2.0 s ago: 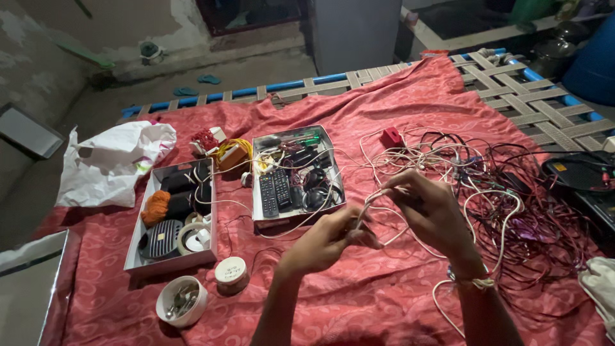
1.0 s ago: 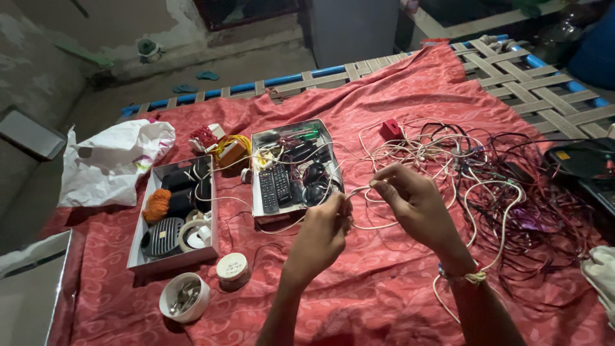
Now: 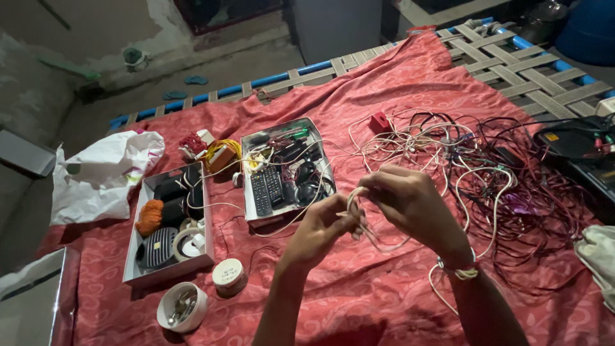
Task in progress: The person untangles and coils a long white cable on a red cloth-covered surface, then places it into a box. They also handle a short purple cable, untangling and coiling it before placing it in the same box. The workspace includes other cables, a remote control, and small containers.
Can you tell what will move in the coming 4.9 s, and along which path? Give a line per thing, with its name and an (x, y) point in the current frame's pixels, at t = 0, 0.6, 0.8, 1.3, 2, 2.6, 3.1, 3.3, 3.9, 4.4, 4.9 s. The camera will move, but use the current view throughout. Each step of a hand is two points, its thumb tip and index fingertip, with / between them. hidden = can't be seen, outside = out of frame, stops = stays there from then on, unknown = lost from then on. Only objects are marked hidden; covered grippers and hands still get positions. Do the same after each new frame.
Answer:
long white cable: (354, 198) (331, 195) (331, 184) (347, 174) (330, 196) (273, 146) (275, 160) (285, 168) (336, 191) (247, 169) (206, 154)
left hand: (354, 219)/(358, 216) (331, 193)/(323, 194) (330, 185)/(323, 184) (331, 188)/(342, 194) (332, 201)/(339, 198) (244, 178)/(255, 186) (284, 191)/(290, 183) (297, 192)/(307, 192) (337, 216)/(320, 229) (206, 199)/(221, 229) (180, 205)/(203, 224)
right hand: (364, 196)/(361, 185) (336, 197)/(336, 190) (337, 187)/(341, 183) (370, 166)/(370, 161) (339, 192)/(337, 189) (360, 198)/(342, 180) (326, 222)/(315, 211) (327, 231)/(313, 204) (359, 205)/(367, 192) (378, 174)/(370, 153) (302, 243)/(290, 225)

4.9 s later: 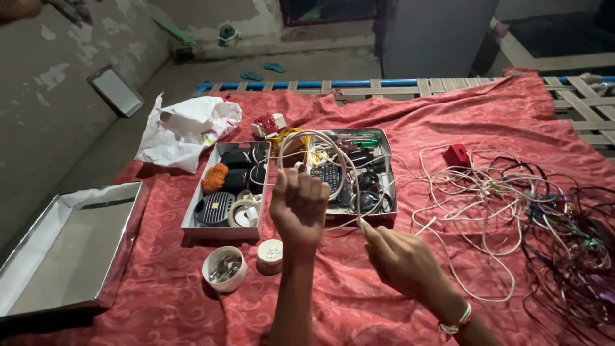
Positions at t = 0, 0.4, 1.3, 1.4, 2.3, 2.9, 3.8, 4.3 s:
long white cable: (309, 135) (348, 171) (303, 154) (295, 149) (436, 236) (387, 190) (382, 179) (436, 217)
left hand: (278, 173)/(290, 196) (362, 194)/(371, 214) (246, 175)/(260, 210) (238, 179)/(254, 208) (413, 258)/(392, 264) (344, 180)/(341, 209) (366, 200)/(372, 219) (391, 214)/(393, 240)
right hand: (369, 245)/(363, 223) (363, 259)/(371, 256) (414, 225)/(420, 228) (392, 233)/(391, 228) (453, 230)/(464, 217) (420, 221)/(403, 226) (393, 295)/(392, 288) (454, 212)/(459, 210)

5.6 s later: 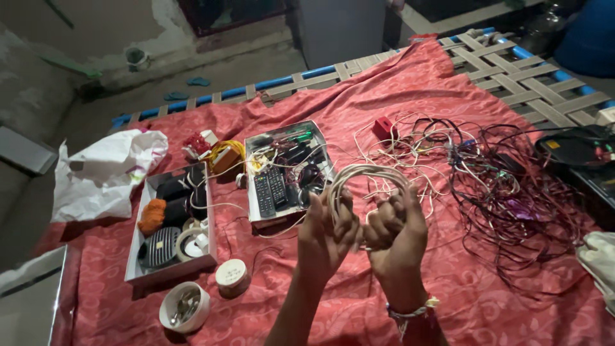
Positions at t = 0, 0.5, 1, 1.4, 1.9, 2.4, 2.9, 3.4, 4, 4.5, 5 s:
long white cable: (367, 170) (301, 158) (308, 162) (354, 182) (381, 218) (293, 181) (254, 153) (354, 206) (252, 175) (277, 167) (296, 166)
left hand: (309, 197)/(344, 206) (257, 185)/(273, 197) (266, 189)/(275, 211) (341, 209)/(354, 216) (375, 216)/(369, 231) (234, 190)/(238, 217) (213, 192)/(227, 198) (354, 224)/(364, 217) (191, 195)/(202, 216) (232, 189)/(240, 208) (255, 190)/(275, 200)
right hand: (416, 191)/(399, 211) (356, 233)/(349, 232) (357, 259)/(354, 243) (350, 267)/(343, 254) (379, 242)/(386, 224) (448, 204)/(449, 214) (355, 284)/(347, 270) (366, 209)/(371, 203) (458, 183)/(476, 190) (341, 288)/(345, 280) (322, 295)/(320, 286)

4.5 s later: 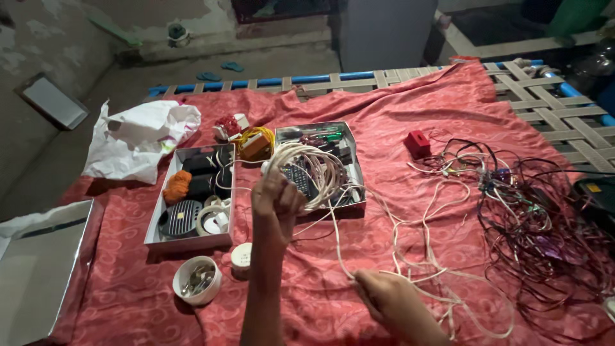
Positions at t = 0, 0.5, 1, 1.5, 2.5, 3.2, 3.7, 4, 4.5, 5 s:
long white cable: (315, 159) (334, 161) (354, 194) (363, 184) (346, 165) (360, 163) (360, 170) (387, 187) (391, 192) (401, 227)
left hand: (272, 172)/(275, 193) (293, 177)/(310, 191) (302, 182)/(304, 208) (324, 183)/(331, 208) (297, 172)/(304, 193) (321, 201)/(342, 209) (320, 189)/(335, 210) (353, 204)/(367, 223) (409, 244)/(391, 239) (416, 270)/(397, 268)
right hand: (358, 289)/(362, 282) (338, 292)/(337, 283) (439, 229)/(409, 179) (397, 192)/(386, 211) (381, 240)/(381, 218) (385, 232)/(379, 215) (367, 274)/(359, 258) (376, 250)/(366, 241) (385, 278)/(374, 265) (417, 241)/(423, 235)

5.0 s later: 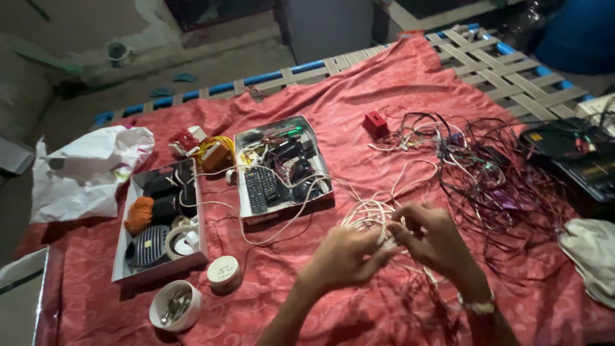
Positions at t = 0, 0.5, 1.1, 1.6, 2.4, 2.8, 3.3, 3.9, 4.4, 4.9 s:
long white cable: (370, 213) (254, 176) (181, 191) (294, 209) (314, 207) (319, 204) (330, 215) (268, 163) (282, 170) (367, 208)
left hand: (391, 253)/(373, 254) (201, 184)/(208, 208) (125, 202)/(137, 215) (273, 214)/(267, 224) (309, 216)/(309, 216) (313, 209)/(317, 214) (308, 210)/(308, 219) (205, 188)/(223, 201) (293, 193)/(298, 189) (347, 220)/(352, 231)
right hand: (386, 225)/(391, 218) (493, 166)/(499, 157) (517, 153)/(509, 142) (348, 231)/(345, 165) (337, 202)/(331, 220) (336, 207)/(331, 209) (381, 196)/(380, 204) (356, 248)/(350, 236) (338, 276)/(326, 263) (395, 185)/(403, 182)

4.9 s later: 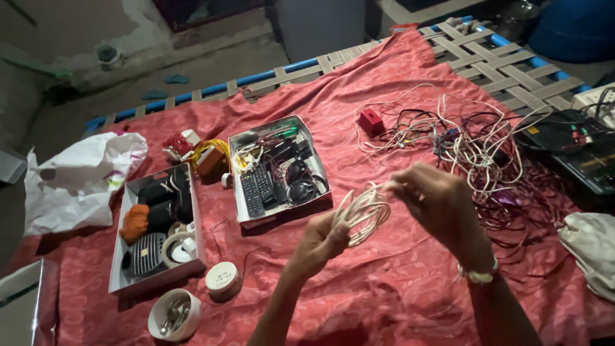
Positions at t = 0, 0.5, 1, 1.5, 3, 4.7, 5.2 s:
long white cable: (363, 210) (346, 202) (339, 210) (333, 203) (355, 209) (204, 181) (289, 180)
left hand: (343, 223)/(349, 233) (302, 211)/(309, 228) (335, 225)/(335, 217) (288, 203)/(285, 228) (324, 208)/(331, 219) (155, 206)/(169, 223) (243, 188)/(246, 211)
right hand: (391, 186)/(399, 183) (374, 212)/(361, 190) (349, 217)/(347, 215) (376, 225)/(372, 227) (375, 198)/(386, 196) (474, 182)/(491, 152) (308, 242)/(301, 244)

